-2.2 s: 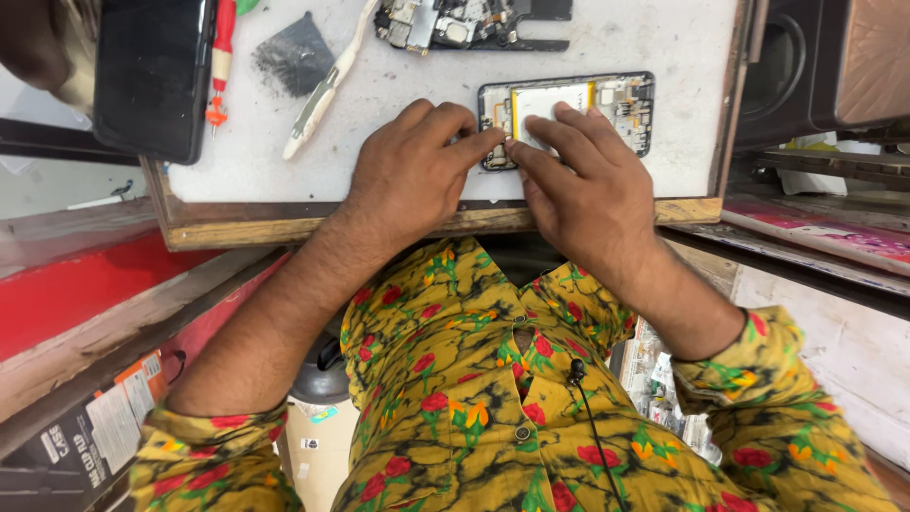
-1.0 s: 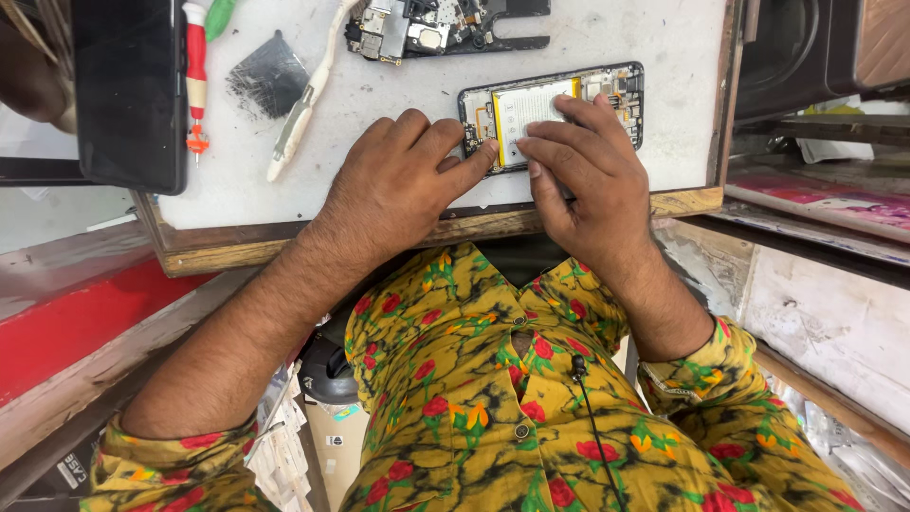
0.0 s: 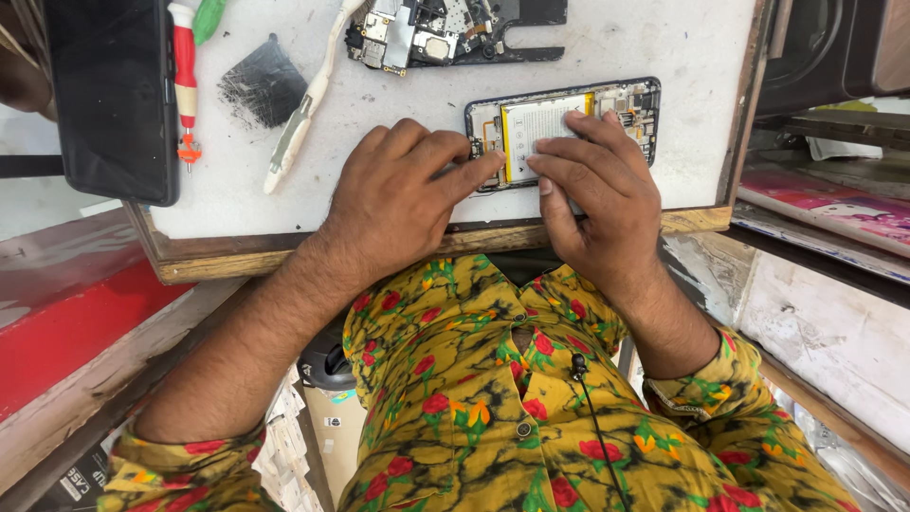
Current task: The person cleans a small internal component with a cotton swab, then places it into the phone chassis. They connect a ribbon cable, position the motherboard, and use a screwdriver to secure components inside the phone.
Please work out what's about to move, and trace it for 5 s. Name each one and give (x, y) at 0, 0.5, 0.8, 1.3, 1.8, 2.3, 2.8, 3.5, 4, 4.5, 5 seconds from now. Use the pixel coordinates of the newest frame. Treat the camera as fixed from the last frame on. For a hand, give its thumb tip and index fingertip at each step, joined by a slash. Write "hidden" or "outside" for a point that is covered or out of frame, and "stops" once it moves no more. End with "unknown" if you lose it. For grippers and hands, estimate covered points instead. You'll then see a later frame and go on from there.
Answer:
open phone chassis with battery: (563, 134) (564, 135) (560, 137) (562, 143) (550, 147) (559, 137) (558, 136) (560, 134) (561, 135) stops
left hand: (450, 196)/(496, 158) (457, 198)/(492, 166) (454, 207)/(489, 166) (459, 221)/(481, 178) (464, 228)/(458, 192) (467, 198)/(457, 186) (470, 190)/(460, 181) (474, 184)/(464, 172) (473, 184)/(470, 172) (484, 179)/(481, 166) (485, 178)/(483, 165)
right hand: (547, 177)/(533, 161) (546, 179)/(533, 164) (538, 189)/(526, 167) (520, 198)/(506, 170) (519, 211)/(508, 180) (527, 213)/(508, 192) (538, 203)/(523, 185) (519, 219)/(505, 190) (509, 223)/(498, 188) stops

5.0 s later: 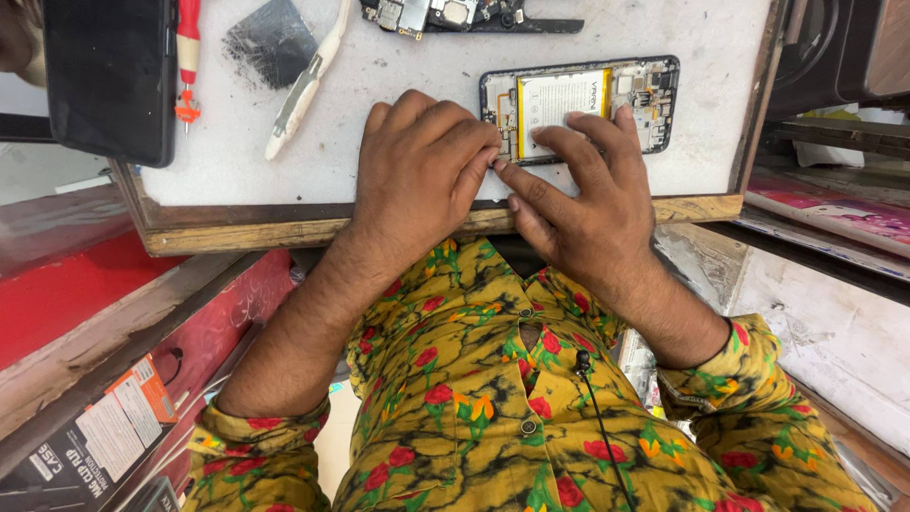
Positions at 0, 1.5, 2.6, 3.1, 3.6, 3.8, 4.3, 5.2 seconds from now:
left hand: (490, 152)/(488, 139) (469, 180)/(492, 135) (472, 182)/(493, 140) (472, 173)/(477, 141) (474, 194)/(489, 157) (473, 197)/(485, 156) (480, 193)/(488, 156) (481, 191)/(490, 155)
right hand: (514, 202)/(504, 167) (517, 206)/(497, 164) (519, 204)/(502, 163) (522, 201)/(503, 163) (522, 166)/(499, 137) (526, 161)/(495, 139) (520, 159)/(495, 145) (517, 163)/(492, 146)

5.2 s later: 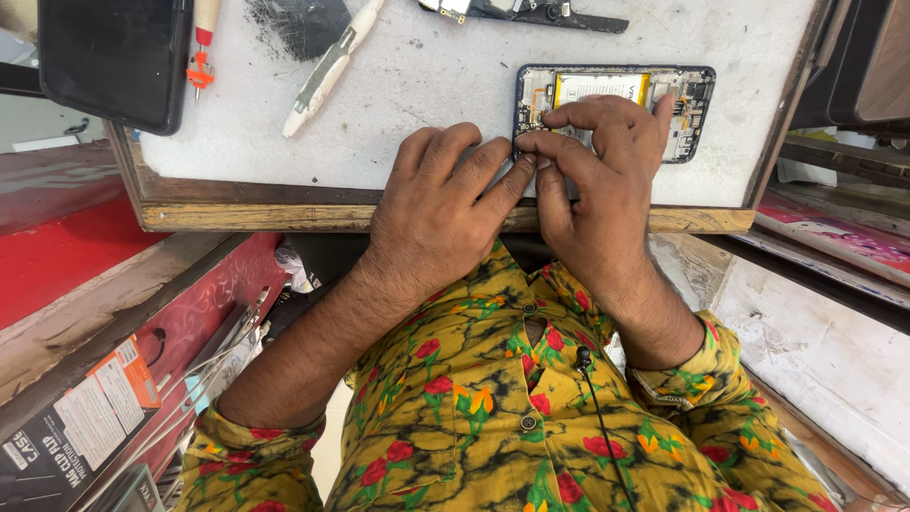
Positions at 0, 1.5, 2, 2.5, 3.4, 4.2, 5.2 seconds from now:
open phone chassis with battery: (613, 114) (604, 118) (602, 117) (594, 119) (578, 121) (616, 115) (665, 107)
white toothbrush: (355, 31) (355, 31) (355, 31) (355, 31) (355, 31) (355, 31) outside
left hand: (510, 190)/(523, 153) (508, 195)/(517, 157) (506, 192)/(517, 155) (501, 186)/(514, 144) (509, 179)/(523, 75) (571, 235)/(563, 192) (351, 92)/(317, 37)
right hand: (547, 164)/(525, 144) (545, 142)/(560, 128) (543, 138)/(559, 124) (594, 121)/(603, 122) (854, 206)/(877, 190) (634, 181)/(689, 117) (655, 170)/(673, 53)

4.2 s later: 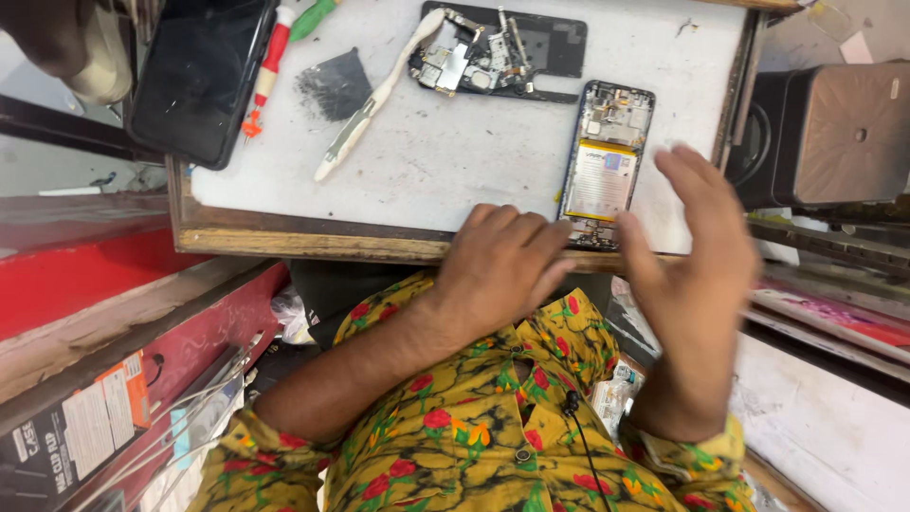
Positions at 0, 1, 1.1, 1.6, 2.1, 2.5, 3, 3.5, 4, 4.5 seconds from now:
open phone chassis with battery: (606, 166) (647, 162) (645, 162) (569, 179) (569, 176) (571, 177) (562, 177) stops
white toothbrush: (381, 94) (405, 63) (390, 64) (351, 63) stops
phone motherboard: (445, 65) (445, 65) (445, 65) (445, 65) (467, 19) (430, 135) (417, 143) stops
left hand: (571, 266)/(563, 229) (389, 142)/(369, 100) (372, 126)/(352, 88) (441, 109)/(430, 54) (427, 60)/(418, 27) (389, 117)/(396, 105) (473, 184)/(479, 155) (481, 210)/(508, 183) (473, 203)/(488, 171) (276, 95)/(228, 26)
right hand: (622, 219)/(663, 167) (642, 215)/(649, 120) (645, 220)/(664, 120) (578, 227)/(550, 165) (628, 169)/(629, 140) (624, 167)/(621, 146) (633, 176)/(613, 158) (627, 175)/(609, 159) (625, 175)/(607, 161) (632, 169)/(615, 157)

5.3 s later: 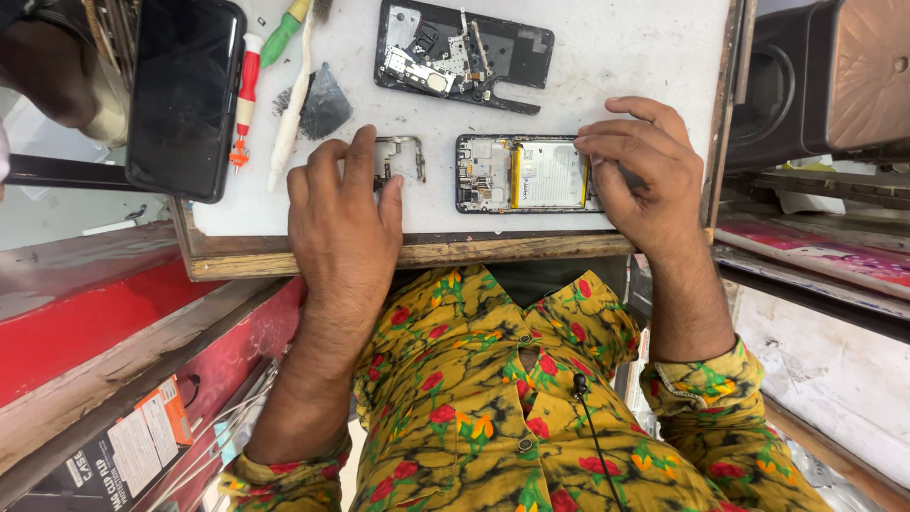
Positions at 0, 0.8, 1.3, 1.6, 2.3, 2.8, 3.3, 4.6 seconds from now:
phone motherboard: (390, 156) (394, 169) (394, 170) (398, 174) (411, 161) (411, 159) (411, 159) (477, 170)
left hand: (400, 191)/(369, 132) (386, 186)/(375, 132) (387, 187)/(373, 131) (389, 189)/(373, 133) (401, 174)/(395, 118) (400, 172)/(393, 118) (402, 172)/(394, 120) (461, 185)/(483, 132)
right hand: (603, 156)/(585, 143) (580, 179)/(554, 162) (510, 219)/(500, 207) (511, 217)/(502, 203) (517, 220)/(496, 206) (491, 244)/(478, 216) (488, 231)/(471, 201) (546, 198)/(522, 191)

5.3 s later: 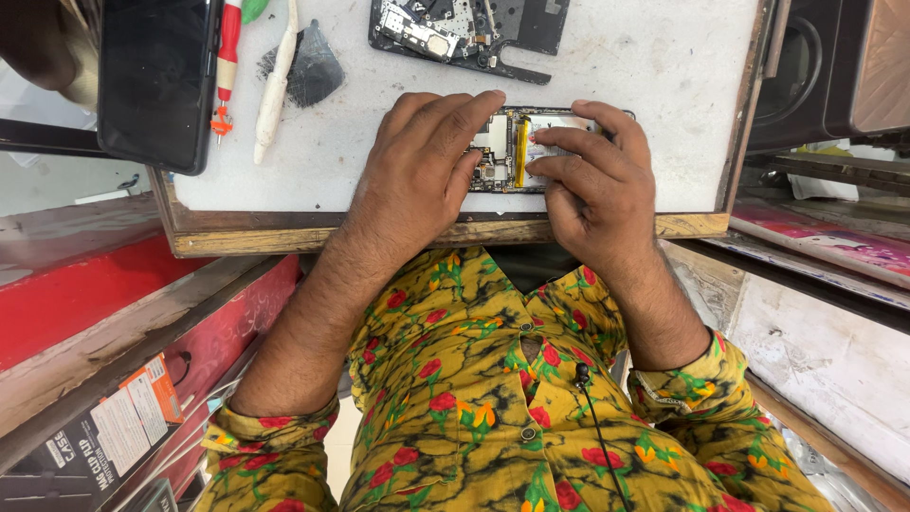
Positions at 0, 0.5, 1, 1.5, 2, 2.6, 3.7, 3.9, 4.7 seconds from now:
left hand: (474, 159)/(495, 92) (476, 155)/(503, 87) (466, 151)/(486, 89) (462, 149)/(462, 102) (466, 141)/(463, 104) (467, 136)/(467, 102) (449, 162)/(465, 115) (459, 157)/(466, 113) (473, 133)/(469, 120)
right hand: (565, 174)/(539, 167) (563, 172)/(538, 163) (556, 177)/(528, 160) (547, 175)/(520, 146) (545, 168)/(524, 138) (543, 169)/(517, 139) (537, 164)/(523, 130) stops

